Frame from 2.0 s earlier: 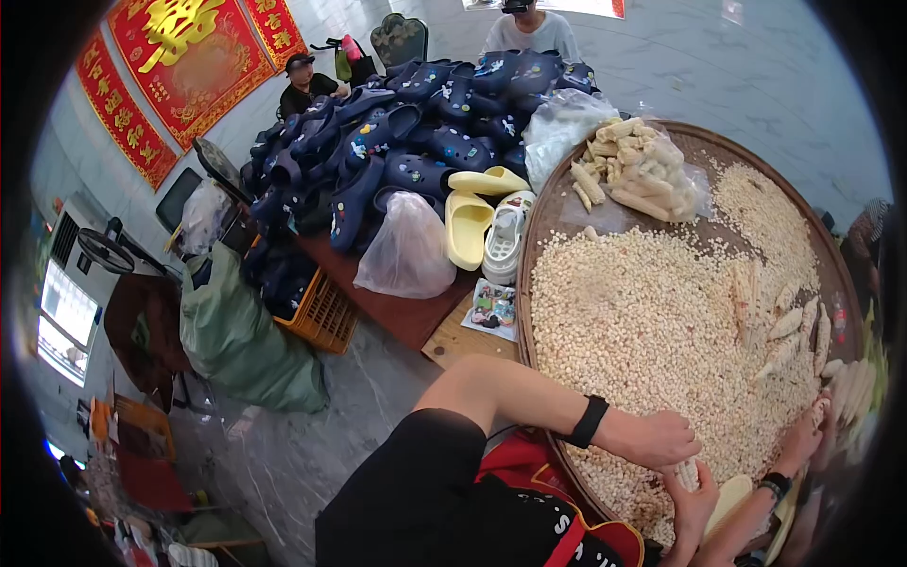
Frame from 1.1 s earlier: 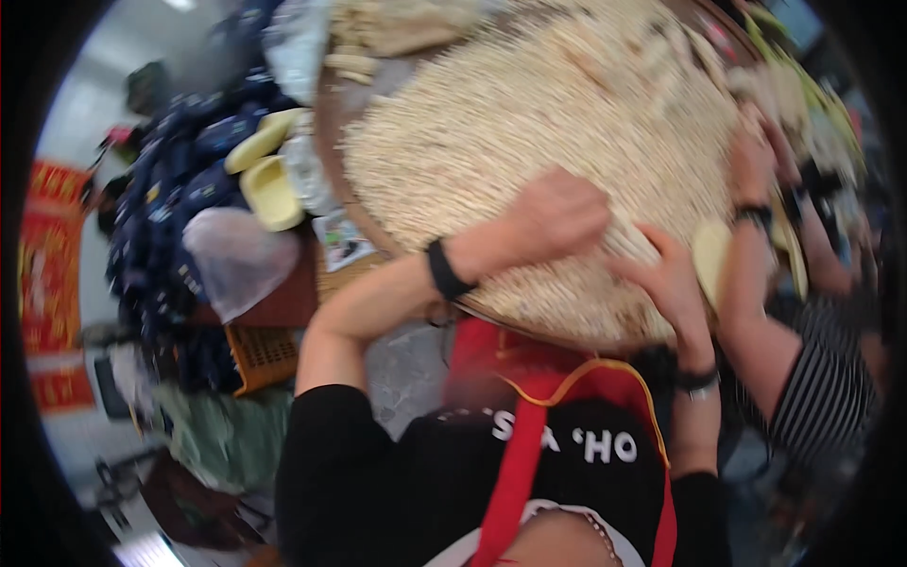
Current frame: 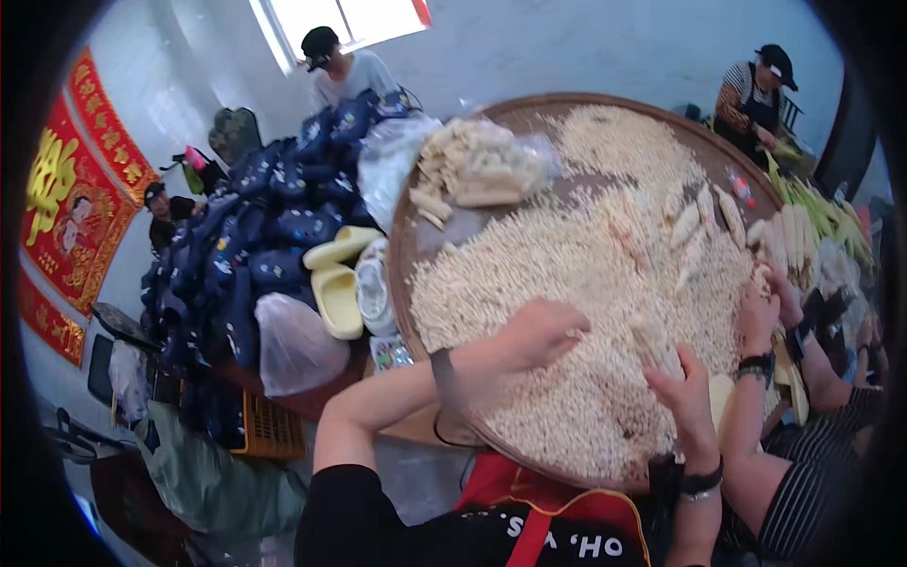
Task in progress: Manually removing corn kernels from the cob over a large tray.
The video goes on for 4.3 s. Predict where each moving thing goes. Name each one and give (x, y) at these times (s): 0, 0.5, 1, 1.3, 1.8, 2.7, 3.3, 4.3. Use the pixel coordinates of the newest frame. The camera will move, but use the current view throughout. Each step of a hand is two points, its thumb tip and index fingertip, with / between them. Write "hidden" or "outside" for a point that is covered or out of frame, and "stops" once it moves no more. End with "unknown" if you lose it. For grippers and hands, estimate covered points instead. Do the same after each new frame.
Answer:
white corn cob: (656, 350) (650, 363) (639, 380) (639, 381) (630, 372) stops
left hand: (575, 342)/(581, 333) (625, 360)/(643, 328) (611, 376)/(630, 357) (606, 377)/(629, 358) (593, 334)/(610, 335) (601, 352)/(620, 340) (612, 368)/(619, 350) (605, 356)/(618, 339)
right hand: (644, 374)/(651, 352) (630, 384)/(642, 353) (619, 404)/(634, 370) (619, 403)/(631, 370) (613, 399)/(628, 368) (619, 393)/(636, 363) (621, 395)/(644, 363) (621, 394)/(635, 368)

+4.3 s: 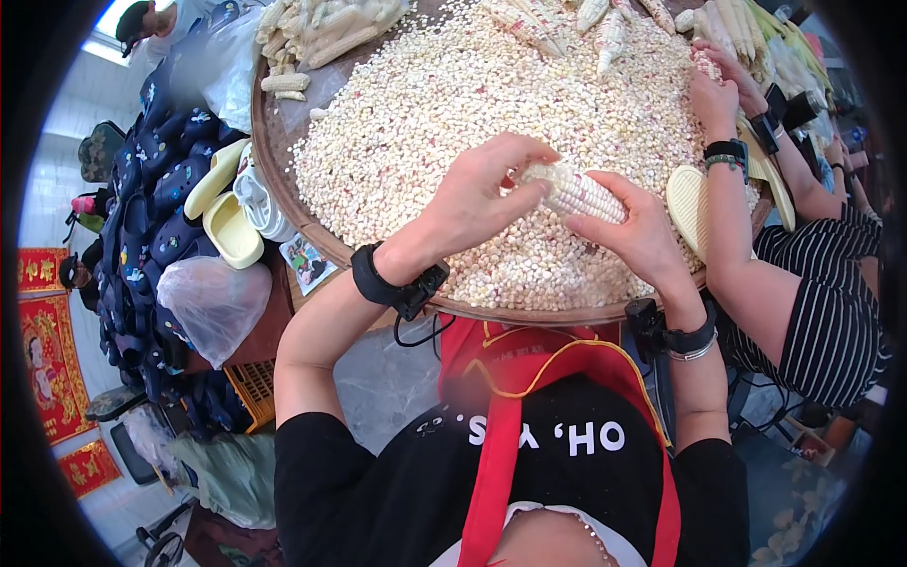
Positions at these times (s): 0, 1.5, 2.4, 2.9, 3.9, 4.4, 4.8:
white corn cob: (582, 196) (576, 205) (612, 186) (588, 161) (583, 175) (591, 197) (585, 190)
left hand: (535, 178)/(547, 153) (541, 203)/(540, 180) (578, 173)/(580, 162) (545, 186)/(545, 176) (557, 167)/(569, 113) (557, 188)/(569, 168) (513, 142)/(517, 139)
right hand: (573, 224)/(584, 186) (566, 229)/(580, 187) (592, 205)/(615, 171) (578, 182)/(598, 146) (567, 209)/(568, 172) (574, 223)/(594, 172) (577, 220)/(582, 179)

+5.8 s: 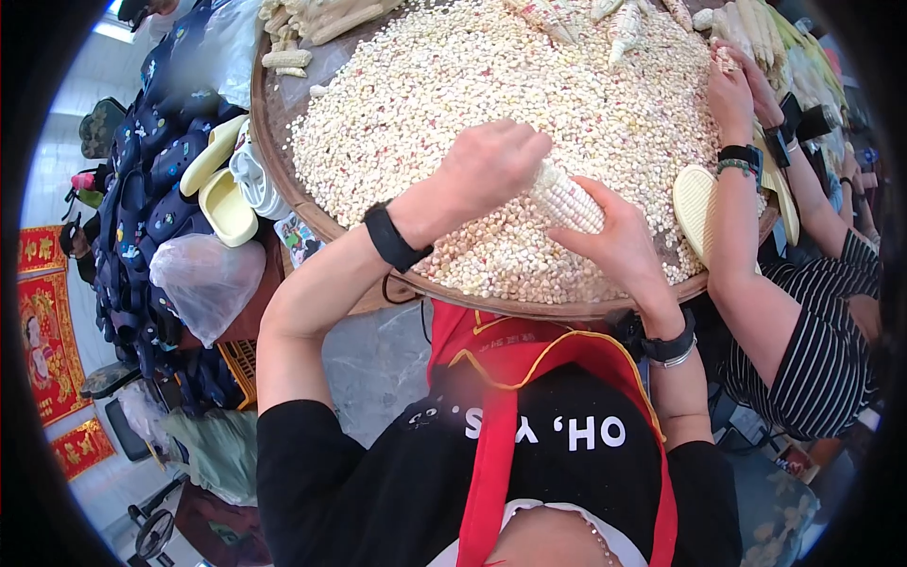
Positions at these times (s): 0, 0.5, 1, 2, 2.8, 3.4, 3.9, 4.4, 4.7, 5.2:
white corn cob: (568, 200) (577, 185) (575, 193) (559, 205) (558, 202) (547, 186) (494, 191) (534, 210) (542, 218) (564, 240)
left hand: (525, 164)/(538, 159) (533, 146)/(546, 125) (540, 181)/(561, 146) (503, 169)/(509, 159) (539, 168)/(546, 156) (516, 129)/(510, 146) (431, 122)/(448, 145) (490, 121)/(496, 151) (509, 128)/(513, 158) (559, 155)/(555, 179)
right hand: (560, 233)/(576, 184) (567, 216)/(570, 177) (556, 221)/(567, 174) (557, 241)/(555, 205) (556, 222)/(540, 194) (546, 224)/(551, 167) (736, 535)/(727, 520) outside/(725, 562) (729, 534)/(725, 521) (580, 287)/(575, 239)

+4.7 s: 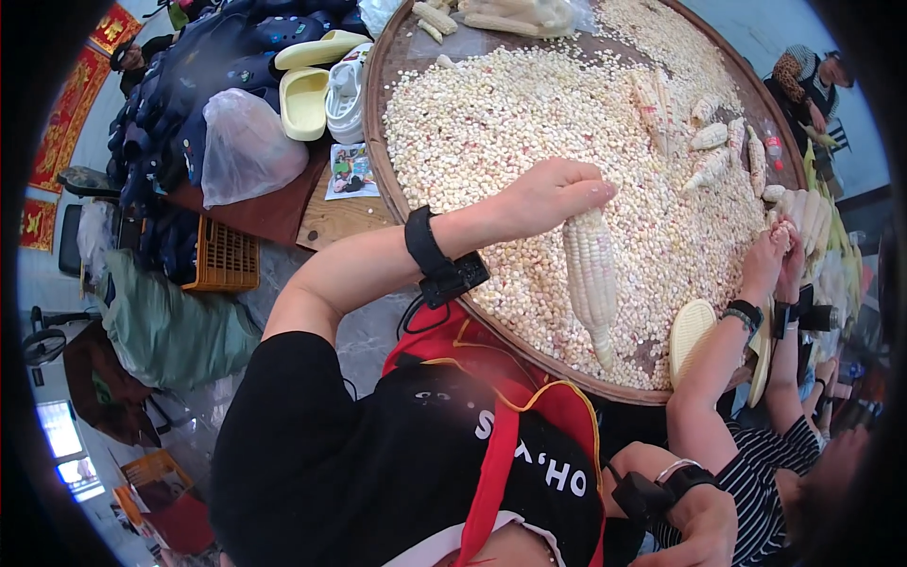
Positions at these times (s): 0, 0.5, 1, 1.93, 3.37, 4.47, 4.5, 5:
white corn cob: (591, 269) (592, 298) (624, 218) (662, 230) (646, 248) (632, 263) stops
left hand: (609, 189)/(593, 212) (632, 230)/(613, 247) (644, 188)/(649, 200) (620, 160)/(627, 152) (624, 244)/(639, 242) (640, 244)/(665, 225) (640, 244)/(663, 227) (639, 229)/(656, 229)
right hand: outside (580, 344)/(594, 304) (575, 260)/(580, 240) (636, 253)/(620, 256) (620, 265)/(656, 242) (622, 275)/(632, 244) stops

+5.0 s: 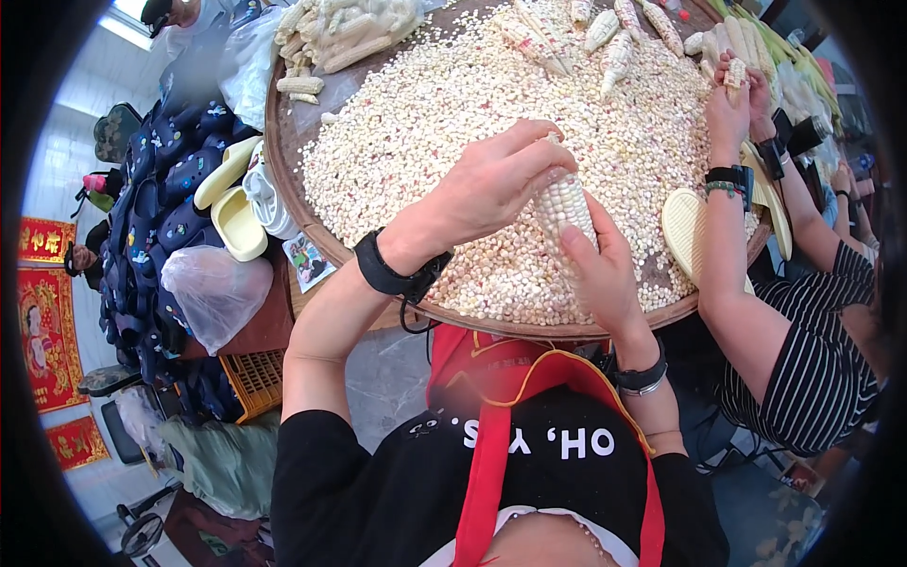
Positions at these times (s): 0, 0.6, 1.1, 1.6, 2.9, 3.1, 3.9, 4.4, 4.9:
white corn cob: (564, 207) (570, 205) (571, 207) (565, 213) (596, 207) (594, 210) (585, 219) (625, 211) (591, 207)
left hand: (553, 174)/(569, 164) (543, 172)/(549, 160) (537, 182)/(540, 171) (537, 185)/(535, 177) (571, 181)/(571, 168) (574, 187)/(575, 171) (546, 197)/(557, 189) (488, 200)/(494, 195) (552, 178)/(559, 168)
right hand: (563, 227)/(560, 189) (566, 220)/(566, 184) (560, 226)/(576, 189) (557, 230)/(563, 196) (594, 229)/(585, 193) (593, 232)/(579, 198) (569, 231)/(569, 205) (626, 204)/(595, 197) (587, 221)/(581, 190)

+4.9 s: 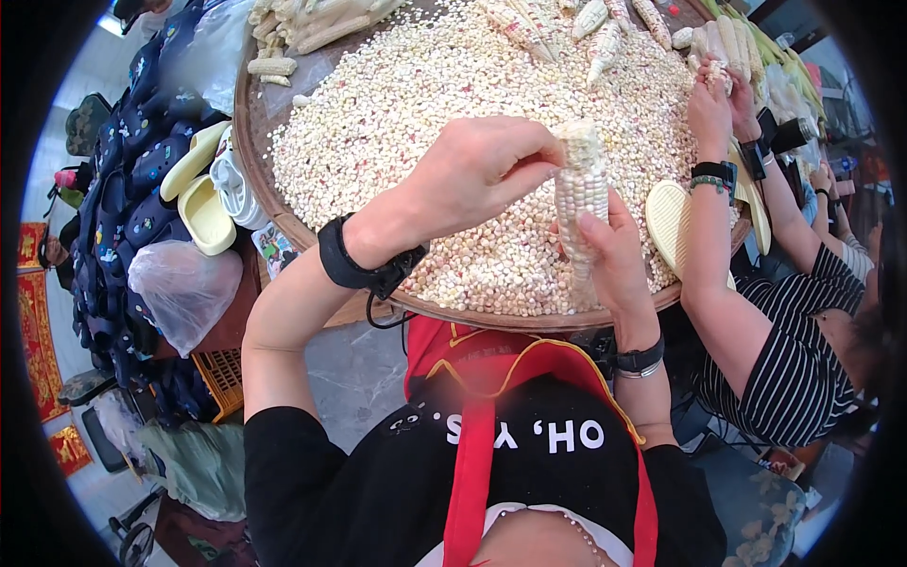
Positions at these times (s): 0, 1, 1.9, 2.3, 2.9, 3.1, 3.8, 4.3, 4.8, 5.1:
white corn cob: (582, 198) (564, 211) (560, 216) (560, 215) (556, 209) (558, 210) (548, 239) (549, 225) (539, 229) (548, 215)
left hand: (546, 168)/(553, 158) (545, 178)/(553, 148) (529, 192)/(548, 175) (532, 182)/(549, 167) (536, 180)/(535, 168) (533, 184)/(533, 175) (518, 197)/(517, 185) (520, 198)/(518, 185) (512, 206)/(508, 191) (522, 193)/(519, 182)
right hand: (577, 213)/(570, 180) (548, 235)/(560, 182) (537, 241)/(555, 187) (539, 234)/(546, 186) (539, 228)/(548, 188) (537, 232)/(561, 183) (541, 247)/(525, 213) (533, 240)/(543, 195) (527, 245)/(524, 205) (531, 238)/(549, 188)

